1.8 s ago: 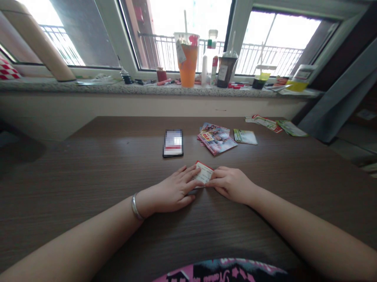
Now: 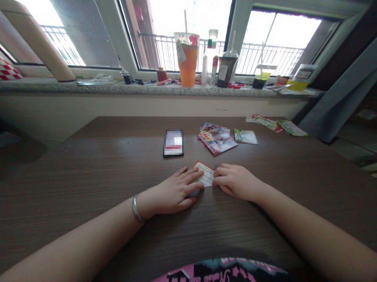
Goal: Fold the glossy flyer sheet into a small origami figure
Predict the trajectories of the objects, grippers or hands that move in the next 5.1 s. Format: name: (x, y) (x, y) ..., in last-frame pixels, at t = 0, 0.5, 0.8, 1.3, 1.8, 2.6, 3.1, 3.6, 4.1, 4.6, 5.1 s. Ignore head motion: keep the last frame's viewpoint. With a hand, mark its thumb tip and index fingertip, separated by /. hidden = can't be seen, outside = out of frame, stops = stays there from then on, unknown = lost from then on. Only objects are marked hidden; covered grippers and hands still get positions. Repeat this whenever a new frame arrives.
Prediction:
right hand: (218, 184)/(215, 187) (226, 182)/(222, 185) (230, 181)/(227, 186) (234, 181)/(230, 186) (239, 180)/(235, 185) (218, 189)/(208, 186) (213, 187)/(209, 185) (216, 187)/(210, 184) (217, 187)/(210, 184) (221, 187)/(213, 184) (221, 188)/(214, 184)

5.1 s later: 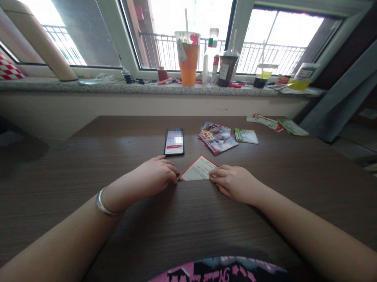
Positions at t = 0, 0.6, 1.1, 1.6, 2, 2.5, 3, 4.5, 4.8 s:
glossy printed flyer sheet: (201, 170) (202, 171) (196, 174) (197, 177) (199, 179) (201, 178) (199, 179) stops
left hand: (171, 180)/(178, 188) (171, 177)/(172, 183) (184, 186)/(193, 173) (185, 194)/(190, 179) (187, 193)/(194, 174) (190, 190)/(193, 175) (188, 190)/(194, 179) (192, 200)/(200, 166) (188, 189)/(189, 155)
right hand: (218, 185)/(210, 182) (217, 186)/(210, 182) (216, 180)/(206, 181) (221, 168)/(223, 171) (215, 171)/(220, 165) (206, 187)/(207, 168) (207, 191)/(203, 176) (208, 185)/(211, 182) (210, 181)/(213, 180)

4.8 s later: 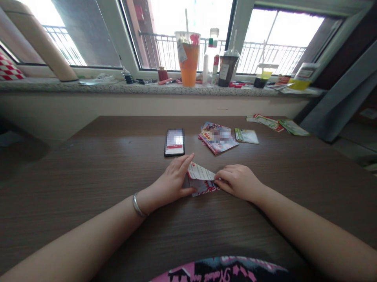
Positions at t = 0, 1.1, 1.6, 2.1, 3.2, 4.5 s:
left hand: (194, 189)/(195, 156) (192, 192)/(205, 178) (197, 197)/(202, 182) (190, 191)/(203, 181) (198, 193)/(204, 184) (197, 191)/(200, 185)
right hand: (216, 181)/(218, 181) (223, 167)/(227, 173) (221, 170)/(226, 173) (219, 185)/(210, 180) (216, 198)/(205, 180) (215, 192)/(211, 189)

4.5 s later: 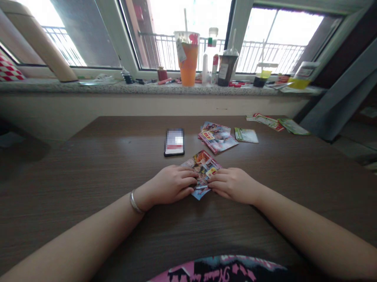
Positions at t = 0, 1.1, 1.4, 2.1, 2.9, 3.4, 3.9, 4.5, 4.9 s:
glossy printed flyer sheet: (202, 173) (202, 170) (201, 170) (200, 171) (199, 170) (202, 166) stops
left hand: (195, 190)/(199, 184) (197, 180)/(195, 185) (194, 179)/(192, 181) (190, 177)/(189, 179) (190, 175)/(192, 174) (192, 180)/(196, 178) (192, 181)/(196, 177) (193, 181)/(198, 175) (196, 186)/(200, 174)
right hand: (213, 190)/(209, 188) (211, 185)/(207, 184) (213, 183)/(209, 183) (212, 183)/(205, 182) (212, 180)/(204, 178) (213, 177)/(207, 175) (213, 176)/(210, 176) stops

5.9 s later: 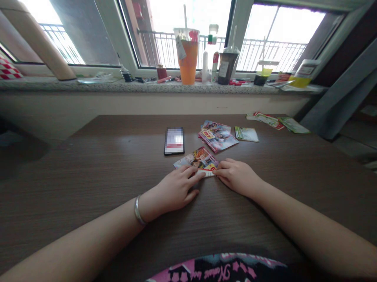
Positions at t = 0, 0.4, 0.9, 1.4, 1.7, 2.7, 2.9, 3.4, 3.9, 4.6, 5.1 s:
left hand: (199, 191)/(206, 174) (199, 190)/(208, 174) (198, 192)/(207, 177) (198, 192)/(206, 177) (198, 192)/(205, 179) (197, 194)/(204, 181) (197, 193)/(204, 181) (197, 193)/(205, 181) (197, 193)/(205, 179) (198, 192)/(206, 180) (190, 188)/(200, 181)
right hand: (218, 175)/(214, 175) (215, 178)/(209, 177) (215, 179)/(208, 179) (215, 179)/(209, 178) (218, 175)/(214, 177) (232, 171)/(230, 176) (232, 171)/(231, 177) (233, 169)/(234, 174) (217, 179)/(210, 178) stops

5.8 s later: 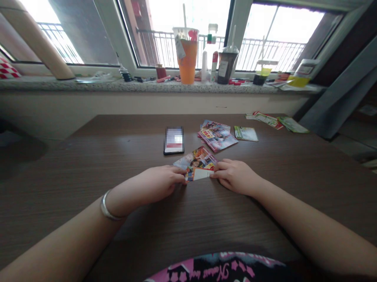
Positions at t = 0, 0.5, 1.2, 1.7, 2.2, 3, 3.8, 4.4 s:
glossy printed flyer sheet: (199, 164) (199, 164) (203, 177) (201, 182) (204, 175) (205, 169) (209, 167) (213, 168)
left hand: (175, 183)/(189, 185) (182, 183)/(187, 183) (192, 187)/(194, 178) (192, 187)/(196, 172) (196, 194)/(199, 176) (195, 180)/(197, 173) (194, 192)/(203, 173) (196, 201)/(206, 176)
right hand: (218, 178)/(211, 177) (218, 177)/(212, 178) (218, 171)/(210, 170) (216, 178)/(207, 177) (214, 180)/(206, 177) (216, 194)/(205, 178) (217, 177)/(216, 179) (218, 168)/(220, 171)

